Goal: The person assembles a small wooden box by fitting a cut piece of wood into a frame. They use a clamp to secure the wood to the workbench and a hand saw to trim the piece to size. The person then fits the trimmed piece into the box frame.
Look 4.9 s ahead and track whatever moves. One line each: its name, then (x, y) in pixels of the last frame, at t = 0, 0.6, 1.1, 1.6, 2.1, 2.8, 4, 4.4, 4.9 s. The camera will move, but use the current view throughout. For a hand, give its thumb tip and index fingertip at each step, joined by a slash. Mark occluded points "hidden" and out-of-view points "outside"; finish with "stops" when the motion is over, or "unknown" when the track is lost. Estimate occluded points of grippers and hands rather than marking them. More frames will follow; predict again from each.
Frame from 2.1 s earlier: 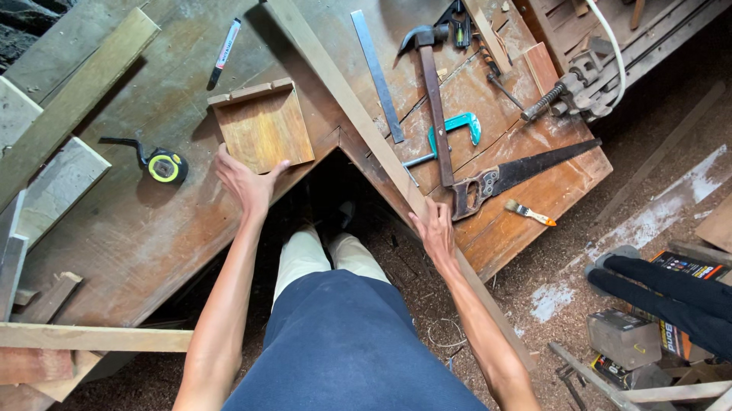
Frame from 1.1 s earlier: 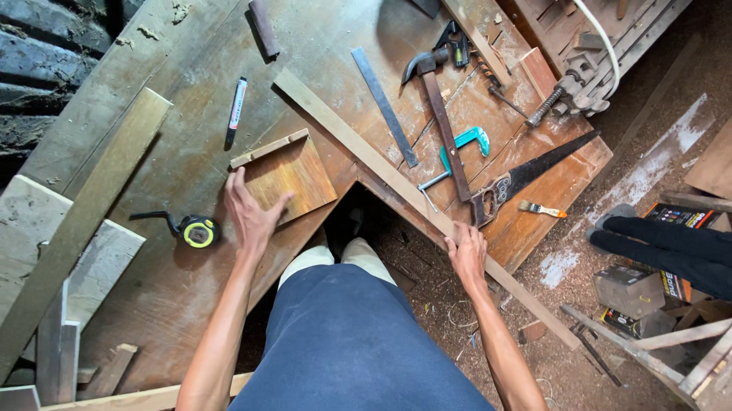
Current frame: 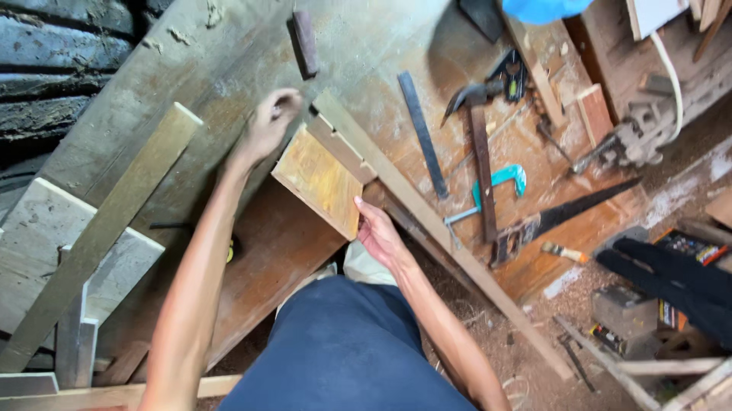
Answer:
small wooden box frame: (324, 177) (333, 157) (324, 160) (323, 151) (318, 156) (321, 155) (328, 138) stops
long thin wooden strip: (440, 232) (440, 232) (436, 232) (426, 222) (414, 226) (416, 227) (429, 230) stops
left hand: (296, 105)/(296, 95) (336, 167)/(295, 117) (332, 170)/(294, 116) (326, 167)/(294, 117) (319, 162)/(285, 116) (323, 160)/(288, 113) (338, 154)/(295, 109) stops
right hand: (359, 202)/(342, 202) (364, 184)/(346, 193) (356, 155)/(364, 140) (367, 170)/(363, 142) (370, 171)/(367, 155) (373, 172)/(372, 165) (378, 166)/(380, 162) stops

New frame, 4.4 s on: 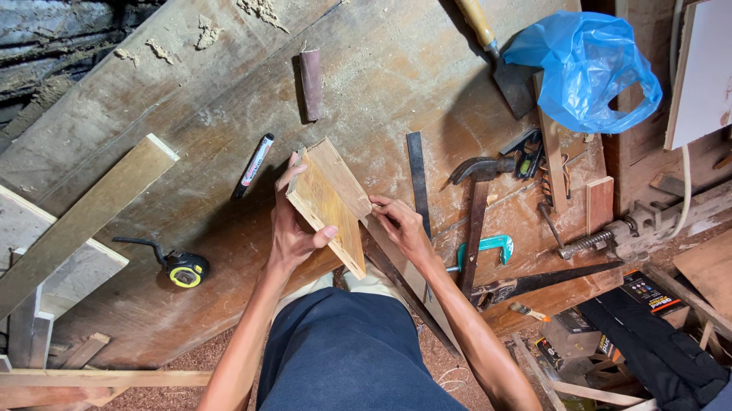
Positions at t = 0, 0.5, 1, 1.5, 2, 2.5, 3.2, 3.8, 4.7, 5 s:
small wooden box frame: (329, 205) (329, 205) (329, 203) (328, 206) (329, 192) (334, 202) (323, 216) (316, 221) (330, 191) (337, 189)
long thin wooden strip: (409, 274) (409, 276) (406, 267) (404, 264) (404, 259) stops
white marker pen: (253, 166) (253, 166) (253, 166) (253, 166) (253, 166) (253, 166) (253, 166) (237, 161) (404, 199) (406, 203)
black marker cap: (238, 191) (238, 191) (238, 191) (238, 191) (238, 191) (238, 191) (238, 191) (232, 178) (401, 163) (397, 164)
left hand: (336, 229)/(298, 163) (335, 228)/(299, 162) (332, 226)/(300, 161) (328, 219)/(301, 159) (327, 195)/(302, 144) (329, 208)/(301, 150) (325, 227)/(293, 165) (323, 224)/(284, 158) (328, 208)/(295, 141) (333, 204)/(304, 140)
right hand: (376, 216)/(380, 213) (376, 215)/(379, 211) (376, 214)/(378, 209) (377, 211)/(376, 199) (378, 204)/(377, 193) (375, 207)/(374, 196) (376, 189)/(376, 179) (229, 125)/(233, 131) (401, 181)/(392, 177) (404, 180)/(393, 182)

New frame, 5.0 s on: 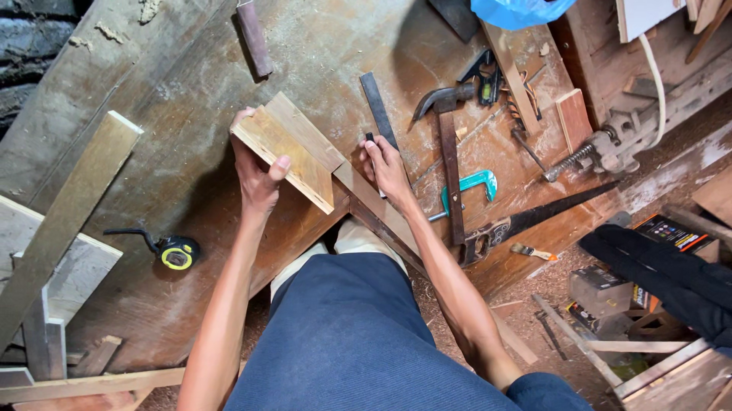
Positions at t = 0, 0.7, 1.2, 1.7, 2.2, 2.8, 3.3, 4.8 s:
small wooden box frame: (289, 151) (289, 142) (290, 140) (290, 142) (288, 144) (289, 144) (241, 177) (220, 174)
long thin wooden strip: (403, 231) (403, 231) (403, 231) (403, 231) (403, 231) (403, 231) (402, 235) (386, 226)
white marker pen: (376, 166) (383, 152) (355, 179) (352, 185) (377, 160) (376, 125) (373, 94) (373, 94)
black marker cap: (369, 139) (379, 129) (411, 144) stops
left hand: (285, 162)/(249, 112) (284, 154)/(252, 109) (289, 149)/(256, 107) (289, 149)/(258, 108) (289, 154)/(256, 110) (288, 151)/(242, 108) (207, 210)/(198, 197) (354, 247)/(351, 253)
right hand: (369, 144)/(360, 149) (369, 154)/(389, 152) (359, 186)/(365, 176) (353, 189)/(354, 178) (384, 169)/(382, 158) (379, 159)/(399, 139) (333, 208)/(345, 182) (406, 291)/(432, 279)

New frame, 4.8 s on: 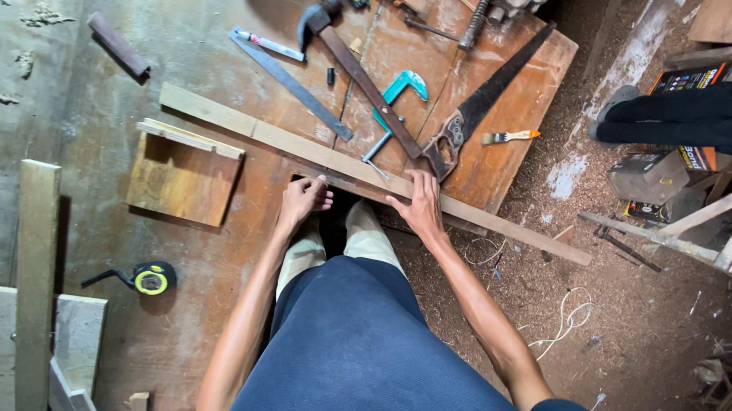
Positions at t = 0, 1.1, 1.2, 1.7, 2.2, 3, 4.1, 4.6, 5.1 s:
long thin wooden strip: (377, 177) (602, 156) (618, 163) (628, 148) outside (496, 167) (371, 143) (348, 133) (356, 140)
left hand: (323, 177)/(328, 189) (605, 161)/(574, 144) (579, 223)/(556, 185) (501, 254)/(488, 232) (569, 247)/(551, 223) (466, 168)/(480, 136) (322, 115)/(332, 95) (325, 126)/(324, 91) (347, 135)/(358, 117)
right hand: (391, 200)/(409, 175) (563, 192)/(570, 175) (589, 187)/(591, 171) (642, 196)/(642, 179) outside (561, 206)/(548, 204) (420, 171)/(409, 170) (408, 168)/(399, 180) (425, 178)/(411, 191)

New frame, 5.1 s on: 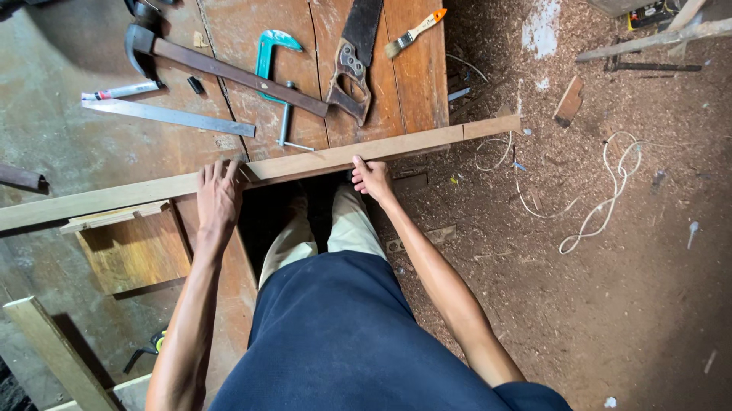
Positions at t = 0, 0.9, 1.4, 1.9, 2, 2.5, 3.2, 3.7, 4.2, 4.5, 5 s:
long thin wooden strip: (269, 170) (248, 175) stops
claw hammer with wooden handle: (223, 70) (231, 78) (200, 95) stops
teal C-clamp: (271, 65) (271, 65) (289, 84) (278, 95) (270, 116) (252, 135) (238, 144) (230, 146) (234, 147) (249, 142) (267, 143)
left hand: (242, 184)/(238, 162) (271, 118)/(270, 89) (242, 139)/(249, 124) (239, 108)/(242, 114) (229, 96)/(249, 109) (172, 107)/(217, 123) (164, 133)/(208, 140) (159, 141)/(204, 147) (167, 144)/(212, 151) (191, 138)/(233, 143) (219, 137)/(255, 144)
right hand: (356, 160)/(355, 176) (316, 116)/(316, 90) (281, 112)/(297, 100) (287, 102)/(292, 104) (287, 125)/(289, 127) (292, 191)/(298, 162) (329, 163)/(328, 135) (336, 166)/(330, 121) (348, 170)/(345, 128) (361, 183)/(353, 143) (390, 179)/(377, 143)

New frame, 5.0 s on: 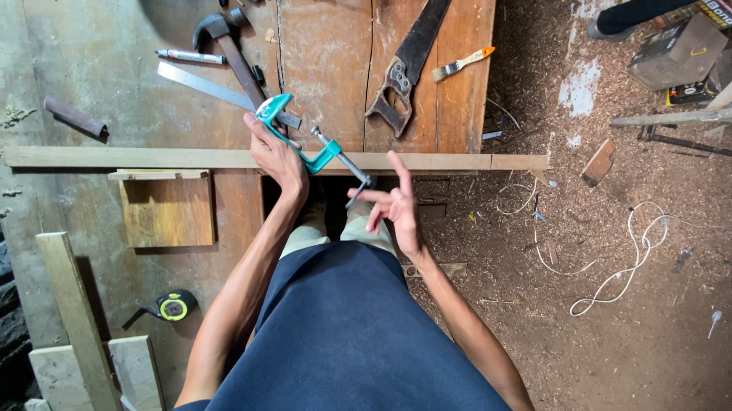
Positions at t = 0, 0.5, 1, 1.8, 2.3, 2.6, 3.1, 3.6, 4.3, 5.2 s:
teal C-clamp: (294, 137) (306, 140) (321, 142) (328, 144) (330, 138) (334, 143) (340, 143) (353, 158) (449, 198) (433, 186)
left hand: (248, 118)/(280, 133) (262, 122)/(293, 134) (281, 120)/(308, 136) (293, 119)/(318, 137) (294, 118)/(318, 136) (298, 119)/(322, 136) (305, 117)/(328, 137) (325, 132)/(344, 152) (454, 190)/(448, 195) (439, 184)/(433, 182)
right hand: (397, 190)/(393, 154) (415, 187)/(414, 155) (411, 194)/(416, 166) (407, 190)/(407, 162) (413, 197)/(421, 159) (412, 197)/(414, 161) (415, 197)/(423, 164) (418, 187)/(411, 176) (472, 219)/(472, 210) (442, 190)/(437, 178)

